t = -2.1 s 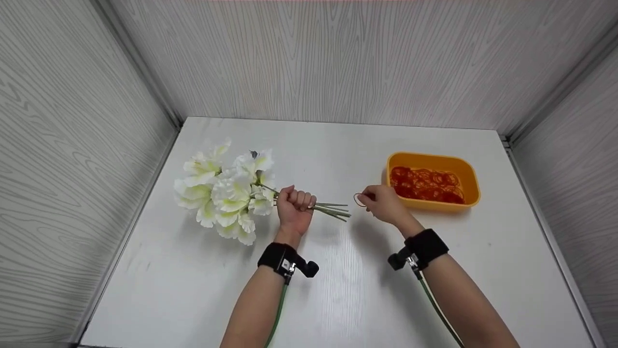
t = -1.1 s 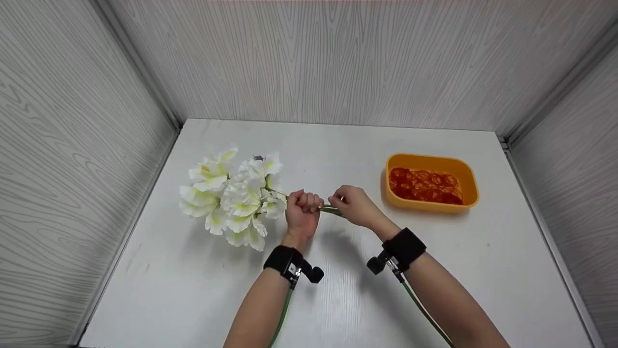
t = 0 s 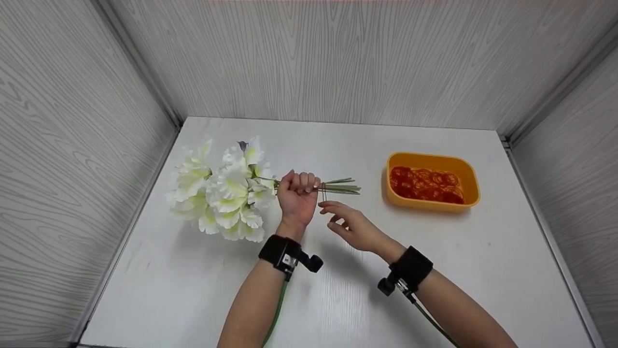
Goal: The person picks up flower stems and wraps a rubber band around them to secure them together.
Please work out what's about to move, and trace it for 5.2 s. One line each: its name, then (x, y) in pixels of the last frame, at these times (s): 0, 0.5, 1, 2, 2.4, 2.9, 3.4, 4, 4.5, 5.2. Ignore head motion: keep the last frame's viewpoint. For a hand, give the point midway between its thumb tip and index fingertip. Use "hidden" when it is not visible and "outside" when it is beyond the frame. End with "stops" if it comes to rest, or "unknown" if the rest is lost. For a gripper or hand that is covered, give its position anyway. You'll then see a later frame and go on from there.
bouquet of white and purple flowers: (239, 190) (255, 181) (269, 173) (249, 193) (247, 189) (247, 188) (245, 188) (240, 188) (240, 189) (247, 191)
red rubber band: (323, 195) (333, 208) (343, 213) (333, 192) (337, 186) (340, 192) stops
left hand: (290, 175) (300, 187) (309, 193) (301, 180) (298, 172) (296, 174) (295, 178) (292, 178) (293, 180) (300, 182)
right hand: (319, 212) (338, 208) (353, 198) (329, 197) (330, 197) (349, 196) (359, 186) (361, 187) (360, 187) (346, 193)

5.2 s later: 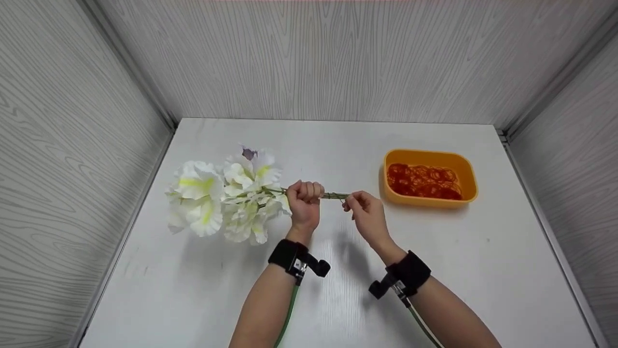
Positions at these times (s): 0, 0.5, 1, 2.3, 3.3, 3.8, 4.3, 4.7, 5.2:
bouquet of white and purple flowers: (243, 195) (252, 199) (252, 198) (260, 176) (254, 196) (237, 205) (233, 206) (234, 205) (235, 199)
red rubber band: (337, 197) hidden hidden (343, 214) (337, 211) (334, 200) stops
left hand: (297, 185) (308, 188) (298, 180) (307, 192) (307, 194) (292, 186) (286, 185) (286, 188) (290, 188)
right hand: (343, 194) (324, 194) unknown

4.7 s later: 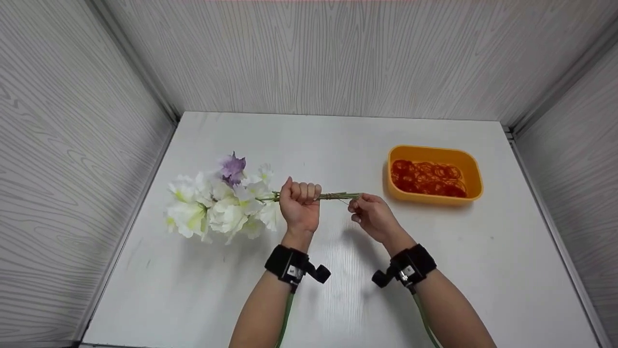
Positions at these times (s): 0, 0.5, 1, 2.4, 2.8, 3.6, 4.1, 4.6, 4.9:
bouquet of white and purple flowers: (238, 200) (239, 194) (237, 194) (252, 189) (256, 184) (238, 200) (236, 195) (243, 189) (242, 190)
red rubber band: (337, 197) (338, 197) (339, 198) (346, 205) (347, 210) (333, 195) (337, 198) (337, 203) (336, 204)
left hand: (290, 184) (294, 183) (296, 184) (313, 188) (317, 191) (292, 182) stops
right hand: (351, 195) (356, 190) (357, 190) (354, 195) (351, 197) (343, 206) (345, 206) (345, 204) (351, 197)

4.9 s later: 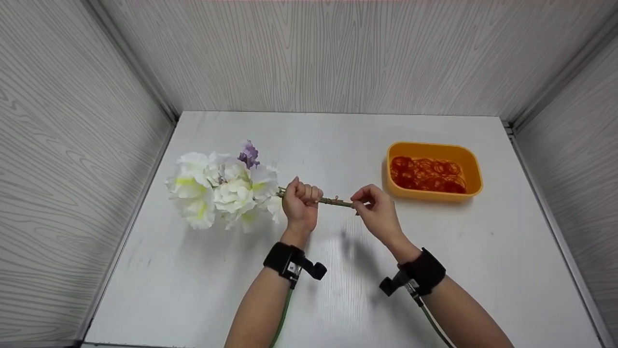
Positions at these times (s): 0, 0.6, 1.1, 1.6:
bouquet of white and purple flowers: (240, 189) (252, 174) (263, 177) (261, 181)
red rubber band: (334, 201) (329, 205) (331, 214) (328, 211)

